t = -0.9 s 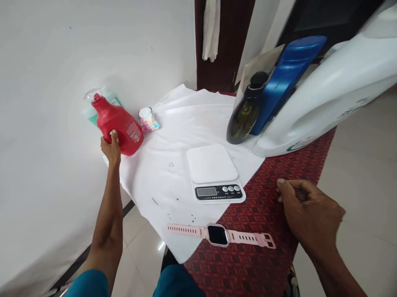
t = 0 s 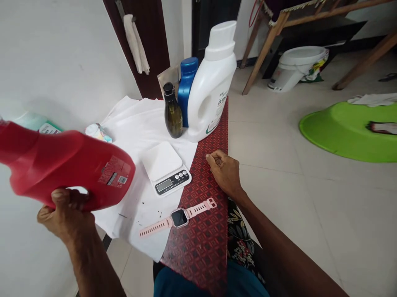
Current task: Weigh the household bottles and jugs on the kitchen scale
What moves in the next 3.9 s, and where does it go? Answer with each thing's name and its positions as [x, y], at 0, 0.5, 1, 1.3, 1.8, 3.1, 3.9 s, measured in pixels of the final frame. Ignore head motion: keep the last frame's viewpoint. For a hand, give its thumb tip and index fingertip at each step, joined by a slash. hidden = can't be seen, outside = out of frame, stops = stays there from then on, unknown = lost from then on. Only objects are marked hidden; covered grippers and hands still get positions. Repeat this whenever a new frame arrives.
red detergent jug with clear cap: [68, 167] [139, 133] [139, 133] [138, 136] [139, 134] [152, 94] [150, 97]
left hand: [69, 185]/[67, 209] [132, 147]/[124, 167] [133, 149]/[129, 158] [107, 154]/[106, 159] [135, 146]/[127, 161] [148, 97]/[147, 109] unknown

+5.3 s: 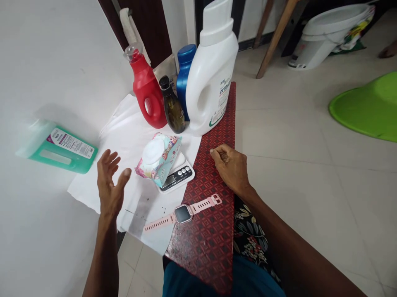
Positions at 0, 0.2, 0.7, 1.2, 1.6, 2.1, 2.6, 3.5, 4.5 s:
colorful pack of wet wipes: [158, 158] [158, 157] [125, 128] [134, 122] [139, 118] stops
translucent jug of green liquid: [61, 148] [61, 148] [61, 148] [61, 148] [61, 148] [61, 150] [62, 174] [117, 132] [146, 115]
left hand: [133, 169]/[113, 150] [161, 171]/[138, 150] [121, 134]/[116, 141] [149, 112]/[140, 109] [94, 142]/[66, 142] [60, 152]/[60, 160] [57, 180]/[64, 194] [90, 145]/[106, 168] [120, 146]/[125, 149]

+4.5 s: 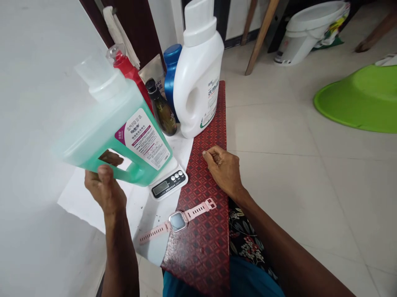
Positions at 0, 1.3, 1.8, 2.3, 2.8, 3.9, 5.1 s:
red detergent jug with clear cap: [131, 77] [131, 77] [131, 77] [129, 95] [126, 111] [116, 150] [108, 150]
translucent jug of green liquid: [118, 136] hidden hidden [103, 106] stops

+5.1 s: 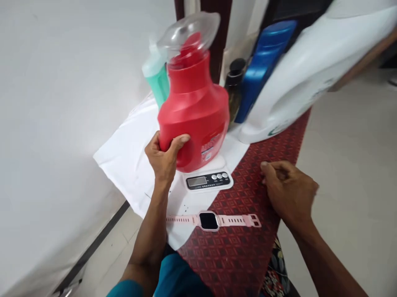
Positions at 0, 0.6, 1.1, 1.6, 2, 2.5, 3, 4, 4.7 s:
red detergent jug with clear cap: [194, 117] [103, 135] [95, 125] [98, 119] stops
colorful pack of wet wipes: [195, 91] [195, 91] [195, 91] [195, 91] [196, 89] [190, 93] [180, 108] [200, 148] [128, 142]
left hand: [183, 131]/[170, 146] [98, 139]/[95, 155] [87, 124]/[85, 138] [129, 119]/[112, 117] [201, 98]/[194, 76] [199, 100]/[192, 83] [186, 113]/[171, 103] [187, 147]/[161, 122] [132, 148]/[114, 145]
right hand: [261, 164]/[262, 171] [257, 165]/[261, 171] [255, 163]/[260, 170] [264, 160]/[263, 171] [270, 159]/[268, 173] [271, 157]/[269, 172] [271, 159]/[272, 173] [269, 161]/[269, 173] [263, 162]/[265, 173]

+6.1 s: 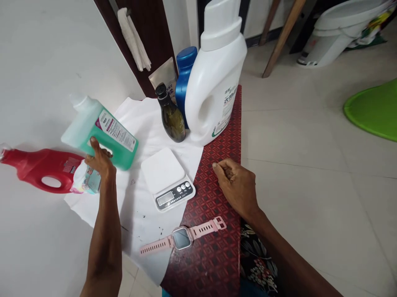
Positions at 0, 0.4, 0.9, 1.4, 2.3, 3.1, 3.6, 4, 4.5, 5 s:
translucent jug of green liquid: [104, 134] [73, 187] [80, 169] [128, 146] [131, 142] [82, 147] [80, 137] [79, 129] stops
dark olive pump bottle: [172, 116] [172, 116] [172, 116] [172, 116] [172, 116] [172, 116] [172, 116] [172, 116] [164, 116] [136, 150]
left hand: [91, 138]/[97, 150] [64, 198]/[70, 213] [50, 194]/[72, 209] [109, 162]/[113, 177] [116, 151]/[114, 176] [82, 143]/[77, 153] unknown

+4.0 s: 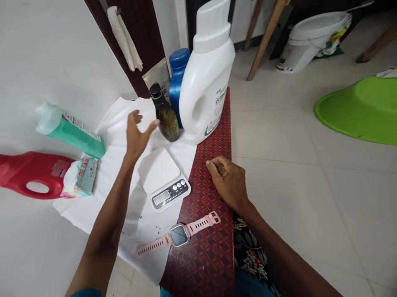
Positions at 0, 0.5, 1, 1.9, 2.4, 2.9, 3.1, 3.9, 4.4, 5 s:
dark olive pump bottle: [166, 116] [159, 116] [131, 151] [138, 158] [88, 163] [82, 156] [80, 154] stops
beige conditioner tube: [157, 76] [157, 76] [157, 76] [157, 76] [157, 76] [157, 76] [157, 76] [156, 92] [127, 156] [125, 173]
left hand: [155, 121]/[138, 113] [167, 122]/[156, 119] [144, 163]/[134, 152] [155, 170]/[139, 164] [102, 162]/[90, 169] unknown

